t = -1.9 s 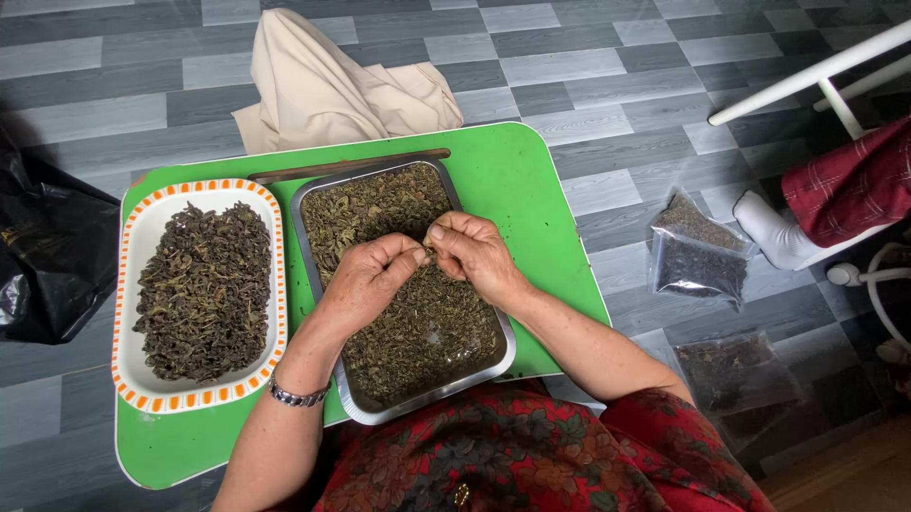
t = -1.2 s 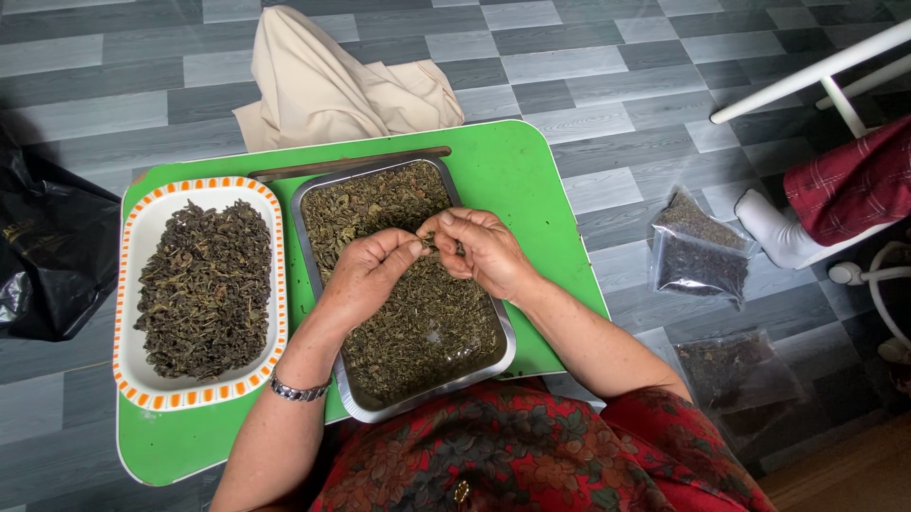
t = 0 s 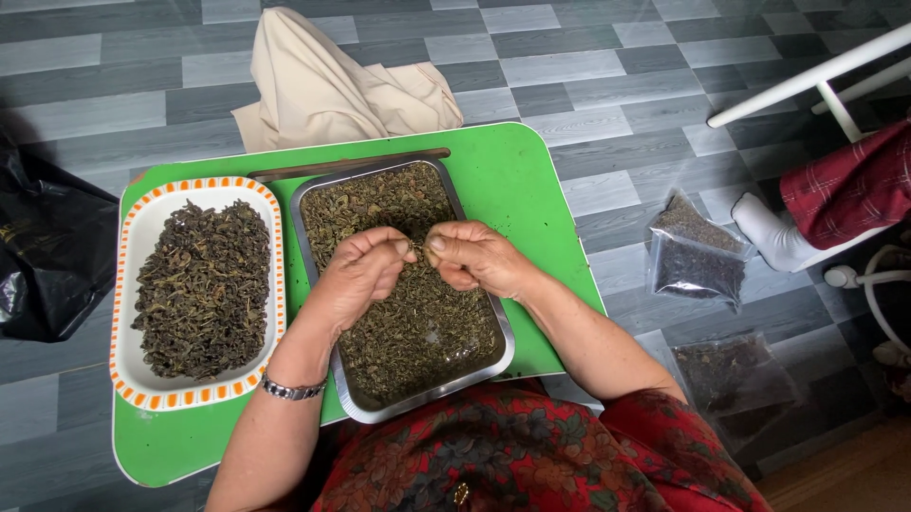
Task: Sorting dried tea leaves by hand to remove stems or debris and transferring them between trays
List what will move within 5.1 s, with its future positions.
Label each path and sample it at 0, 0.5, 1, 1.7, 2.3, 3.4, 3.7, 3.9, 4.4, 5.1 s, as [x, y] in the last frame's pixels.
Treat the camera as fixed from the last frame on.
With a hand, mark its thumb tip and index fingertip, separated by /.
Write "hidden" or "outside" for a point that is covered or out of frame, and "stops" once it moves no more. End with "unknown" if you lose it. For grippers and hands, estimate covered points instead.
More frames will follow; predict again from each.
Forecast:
left hand: [406, 250]/[415, 257] [409, 253]/[416, 262] [404, 245]/[409, 253] [409, 252]/[415, 261] [393, 243]/[399, 230] [403, 290]/[404, 279] [403, 288]/[404, 278] [400, 281]/[404, 276] [412, 295]/[424, 304] [397, 243]/[406, 252]
right hand: [433, 239]/[429, 261] [434, 262]/[443, 286] [434, 241]/[423, 266] [437, 232]/[430, 255] [441, 239]/[432, 237] [427, 294]/[421, 293] [426, 291]/[424, 296] [429, 270]/[426, 276] [429, 269]/[433, 269] [415, 310]/[401, 311]

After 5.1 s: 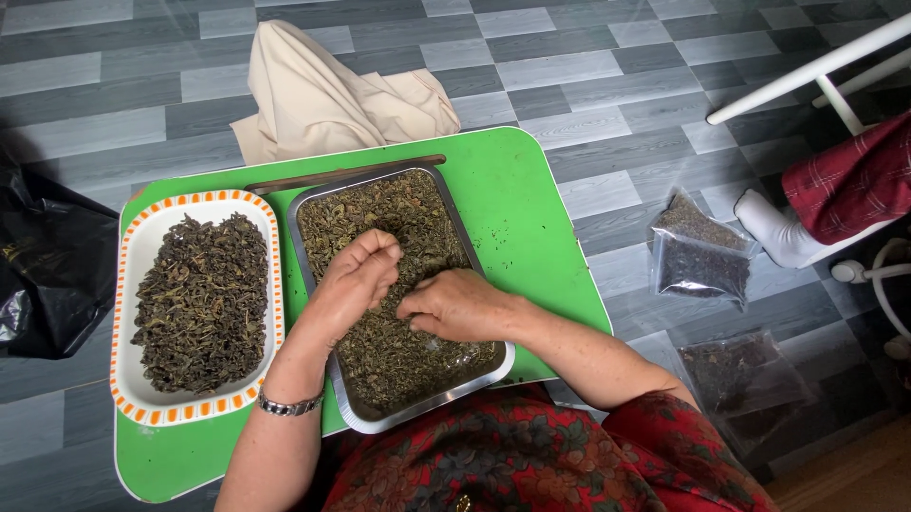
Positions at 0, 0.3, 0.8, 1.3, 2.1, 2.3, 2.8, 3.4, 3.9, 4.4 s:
left hand: [393, 250]/[403, 258] [363, 243]/[372, 240] [354, 225]/[389, 235] [379, 234]/[402, 248] [405, 251]/[412, 260] [405, 250]/[412, 258] [412, 279]/[419, 280] [432, 302]/[450, 302] [433, 302]/[440, 305] [412, 270]/[423, 273]
right hand: [412, 316]/[398, 317] [427, 277]/[418, 270] [407, 322]/[393, 316] [429, 276]/[420, 281] [421, 303]/[406, 297] [420, 298]/[411, 303] [440, 244]/[436, 245] [437, 253]/[427, 249] [437, 251]/[428, 249] [443, 252]/[434, 248]

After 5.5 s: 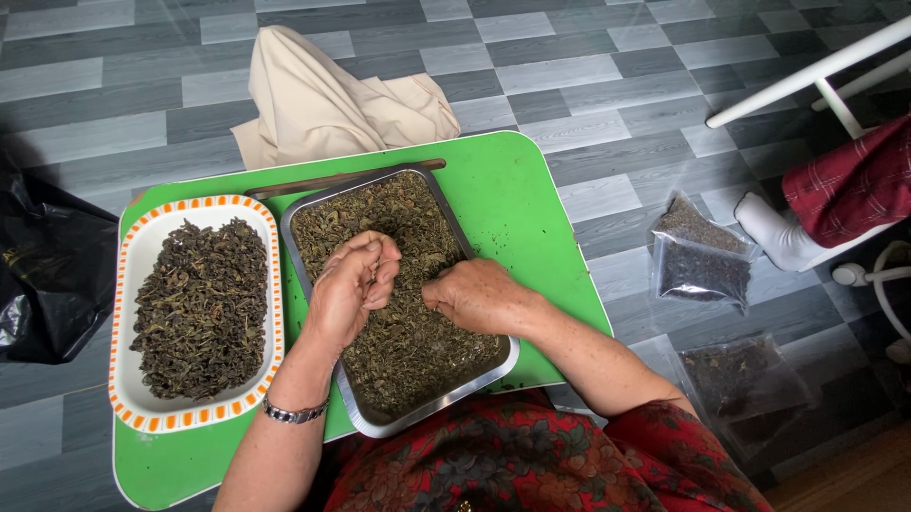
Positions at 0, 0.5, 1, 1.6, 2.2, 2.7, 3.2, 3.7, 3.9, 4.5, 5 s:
metal tray of tea leaves: [399, 297] [399, 297] [399, 297] [399, 297] [399, 297] [399, 297] [389, 304] [375, 310] stops
left hand: [377, 250]/[396, 252] [383, 250]/[400, 254] [376, 241]/[395, 251] [158, 255]/[194, 233] [73, 346]/[116, 285] [162, 372]/[163, 356] [340, 369]/[337, 346] [308, 406]/[309, 380] [310, 406]/[316, 381] [292, 410]/[283, 382] [289, 408]/[286, 380]
right hand: [439, 306]/[421, 306] [440, 303]/[421, 303] [424, 295]/[419, 301] [360, 237]/[350, 228] [249, 233]/[218, 243] [417, 214]/[410, 189] [420, 223]/[417, 204] [351, 404]/[321, 378] [356, 389]/[360, 387] [367, 328]/[371, 333] [360, 349]/[380, 355]

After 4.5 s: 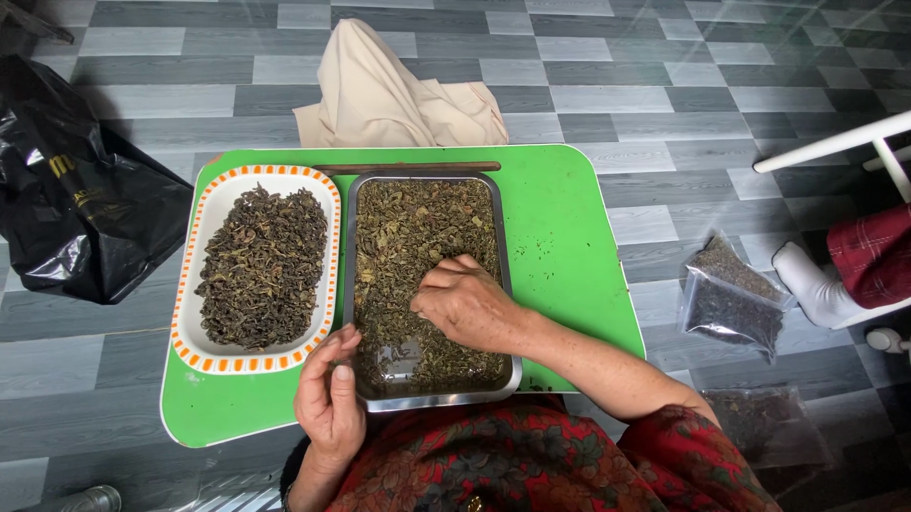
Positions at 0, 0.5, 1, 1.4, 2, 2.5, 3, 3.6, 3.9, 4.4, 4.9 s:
left hand: [342, 371]/[337, 344] [340, 369]/[340, 342] [380, 351]/[384, 342] [396, 350]/[400, 335] [393, 349]/[391, 354] [397, 345]/[396, 345] [372, 342]/[376, 338] [391, 337]/[371, 366] [413, 342]/[403, 326] [404, 332]/[405, 321] [393, 331]/[399, 341]
right hand: [417, 307]/[420, 312] [406, 327]/[424, 336] [422, 302]/[422, 306] [429, 329]/[429, 327] [438, 341]/[442, 336] [429, 302]/[442, 308] [428, 305]/[434, 324] [437, 339]/[456, 343] [434, 328]/[446, 331] [427, 318]/[438, 321] [425, 319]/[436, 319]

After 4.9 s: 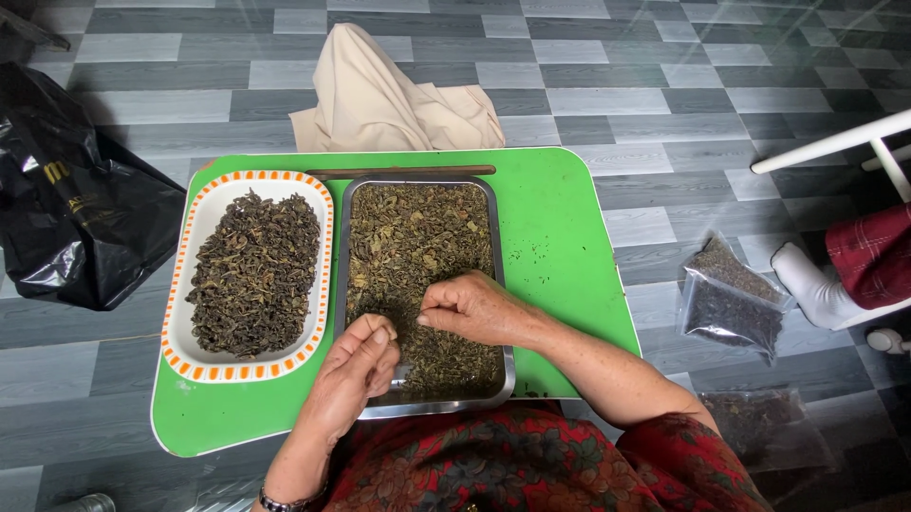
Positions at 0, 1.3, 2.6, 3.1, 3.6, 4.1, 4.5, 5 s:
left hand: [386, 333]/[392, 344] [320, 336]/[340, 347] [381, 347]/[386, 335] [385, 349]/[394, 344] [405, 348]/[403, 346] [427, 373]/[435, 356] [377, 353]/[376, 336] [395, 353]/[397, 340]
right hand: [419, 321]/[430, 322] [420, 329]/[420, 332] [416, 330]/[417, 331] [417, 328]/[417, 329] [433, 342]/[445, 349] [438, 313]/[436, 316] [428, 336]/[429, 328] [425, 319]/[434, 316]

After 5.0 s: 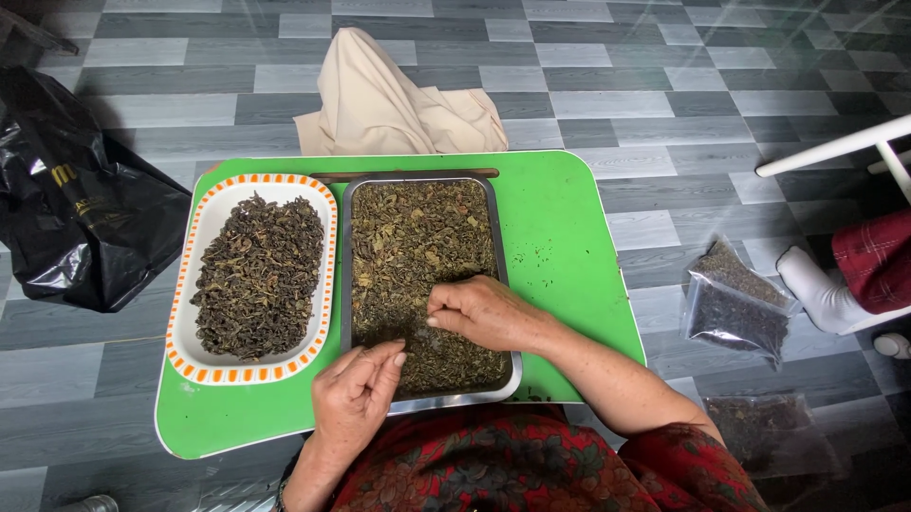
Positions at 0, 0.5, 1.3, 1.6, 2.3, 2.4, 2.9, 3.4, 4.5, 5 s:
left hand: [399, 356]/[401, 343] [408, 356]/[410, 345] [415, 359]/[415, 352] [420, 321]/[427, 322] [407, 303]/[411, 292] [403, 301]/[406, 287] [402, 302]/[409, 287] [425, 304]/[433, 300] [454, 311]/[460, 315] [449, 304]/[455, 307]
right hand: [429, 322]/[438, 319] [436, 307]/[438, 314] [448, 293]/[434, 294] [445, 275]/[432, 279] [464, 260]/[449, 259] [452, 281]/[443, 279] [436, 295]/[433, 294] [453, 268]/[456, 273] [462, 272]/[455, 267] [466, 269]/[457, 264]

